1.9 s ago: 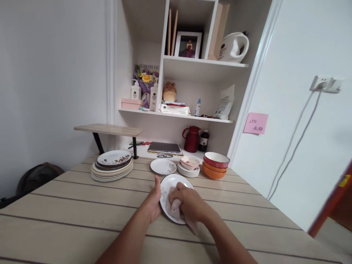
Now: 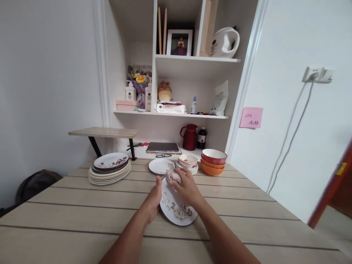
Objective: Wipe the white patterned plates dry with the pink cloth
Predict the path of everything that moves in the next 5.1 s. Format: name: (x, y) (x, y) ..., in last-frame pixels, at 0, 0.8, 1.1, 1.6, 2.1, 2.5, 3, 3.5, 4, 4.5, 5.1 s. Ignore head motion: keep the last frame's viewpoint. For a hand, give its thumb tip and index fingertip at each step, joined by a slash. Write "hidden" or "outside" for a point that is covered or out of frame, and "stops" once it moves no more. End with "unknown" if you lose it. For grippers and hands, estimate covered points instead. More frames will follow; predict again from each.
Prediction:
white floral plate with dark rim: (178, 202) (176, 196) (173, 196) (173, 199) (176, 201) (175, 201) (176, 201) stops
pink cloth: (174, 178) (185, 179) (188, 193) (167, 190) (185, 203) (167, 193) (187, 208) (175, 191) (178, 202) (169, 201) (174, 190)
left hand: (161, 177)/(173, 180) (171, 185)/(170, 183) (165, 184)/(168, 184) (160, 176)/(172, 181) (160, 176)/(174, 182) (155, 176)/(173, 181) (159, 176)/(175, 184) (157, 175)/(173, 180) (158, 175)/(176, 182) stops
right hand: (172, 182)/(173, 171) (190, 184)/(187, 179) (195, 197)/(187, 194) (174, 197)/(167, 186) (193, 208)/(184, 206) (169, 195)/(162, 188) (194, 212)/(185, 211) (176, 187)/(172, 181) (187, 197)/(180, 176) (169, 210)/(167, 193) (176, 184)/(174, 179)

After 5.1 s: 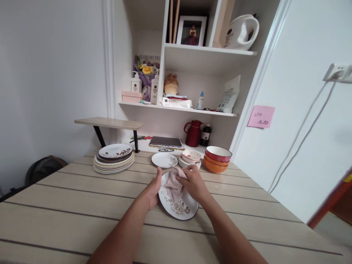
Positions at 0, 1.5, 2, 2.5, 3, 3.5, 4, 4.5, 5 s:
pink cloth: (175, 183) (167, 205) (188, 192) (174, 174) (175, 202) (178, 180) (177, 182) (175, 183) (174, 178)
right hand: (178, 178)/(176, 173) (172, 216)/(164, 209) (191, 198)/(187, 192) (171, 177)/(172, 172) (178, 213)/(173, 199) (176, 182)/(179, 180) (176, 182)/(177, 180) (176, 186)/(176, 182) (176, 180)/(173, 175)

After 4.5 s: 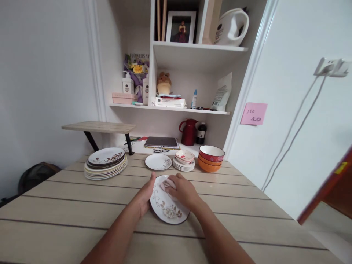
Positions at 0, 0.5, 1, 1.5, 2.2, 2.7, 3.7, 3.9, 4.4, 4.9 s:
white floral plate with dark rim: (169, 199) (169, 200) (169, 197) (168, 196) (169, 193) stops
pink cloth: (168, 186) (167, 181) (167, 203) (173, 179) (175, 178) (168, 183) (162, 177) (168, 178) (161, 183) (173, 193)
left hand: (158, 173)/(171, 183) (157, 174)/(170, 181) (157, 175)/(168, 182) (158, 175)/(168, 179) (157, 174)/(164, 177) (157, 174)/(165, 177) stops
right hand: (169, 189)/(169, 185) (169, 183)/(166, 178) (172, 208)/(164, 200) (175, 181)/(173, 177) (174, 181)/(172, 176) (168, 189)/(168, 182) (162, 182)/(162, 177) (169, 179)/(168, 173) (160, 187)/(158, 181) (177, 197)/(174, 192)

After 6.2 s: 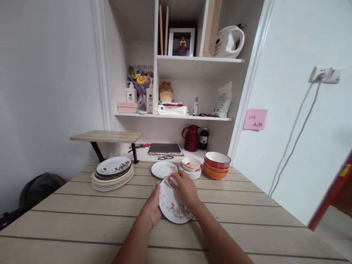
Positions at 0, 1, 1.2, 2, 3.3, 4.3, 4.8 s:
white floral plate with dark rim: (176, 200) (176, 199) (176, 199) (179, 202) (176, 199) (179, 203) (168, 191)
pink cloth: (173, 181) (183, 201) (175, 203) (177, 205) (173, 210) (191, 174) (184, 186)
left hand: (162, 181)/(174, 183) (162, 182)/(175, 186) (163, 182)/(175, 185) (165, 183)/(177, 186) (157, 181)/(175, 186) (170, 189)/(169, 180) (161, 185)/(157, 178)
right hand: (173, 183)/(172, 180) (184, 206)/(181, 198) (175, 212)/(171, 204) (178, 216)/(172, 206) (176, 225)/(167, 210) (188, 177)/(187, 169) (182, 190)/(180, 180)

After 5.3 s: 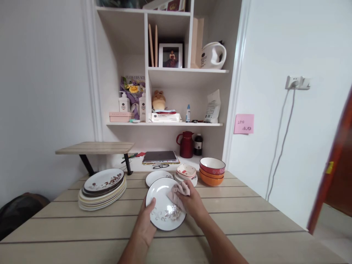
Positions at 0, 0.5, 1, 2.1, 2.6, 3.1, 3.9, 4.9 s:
white floral plate with dark rim: (166, 204) (174, 213) (180, 222) (175, 220) stops
pink cloth: (179, 194) (190, 185) (187, 187) (182, 193) (175, 211) (170, 210) (180, 217) (162, 211)
left hand: (159, 198)/(156, 191) (163, 201)/(161, 194) (169, 205)/(167, 197) (166, 207)/(167, 200) (166, 206)/(168, 201) (166, 205)/(166, 197) (156, 197)/(167, 197) (155, 195)/(167, 196)
right hand: (176, 193)/(179, 187) (186, 187)/(185, 182) (184, 197)/(179, 183) (186, 181)/(185, 173) (181, 203)/(172, 194) (171, 207)/(168, 193) (191, 218)/(180, 212) (170, 216)/(159, 198)

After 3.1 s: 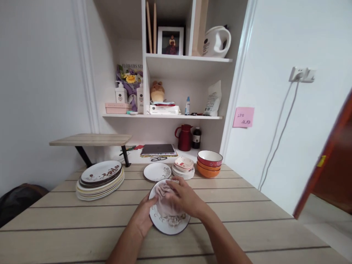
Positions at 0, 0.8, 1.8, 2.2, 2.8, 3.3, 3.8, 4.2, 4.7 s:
pink cloth: (167, 199) (177, 206) (160, 200) (161, 195) (157, 209) (180, 209) (168, 195) (177, 186) (175, 187)
left hand: (163, 195)/(164, 187) (154, 188)/(164, 188) (153, 186)/(165, 186) (152, 186)/(165, 186) (150, 186)/(167, 189) (159, 188)/(168, 188) (156, 187)/(168, 187) (163, 190)/(168, 187) (163, 191)/(167, 187)
right hand: (168, 197)/(165, 184) (187, 206)/(177, 201) (167, 205)/(157, 189) (166, 202)/(159, 192) (167, 209)/(158, 201) (191, 207)/(183, 203) (167, 193)/(168, 186) (180, 186)/(178, 180) (178, 191)/(172, 181)

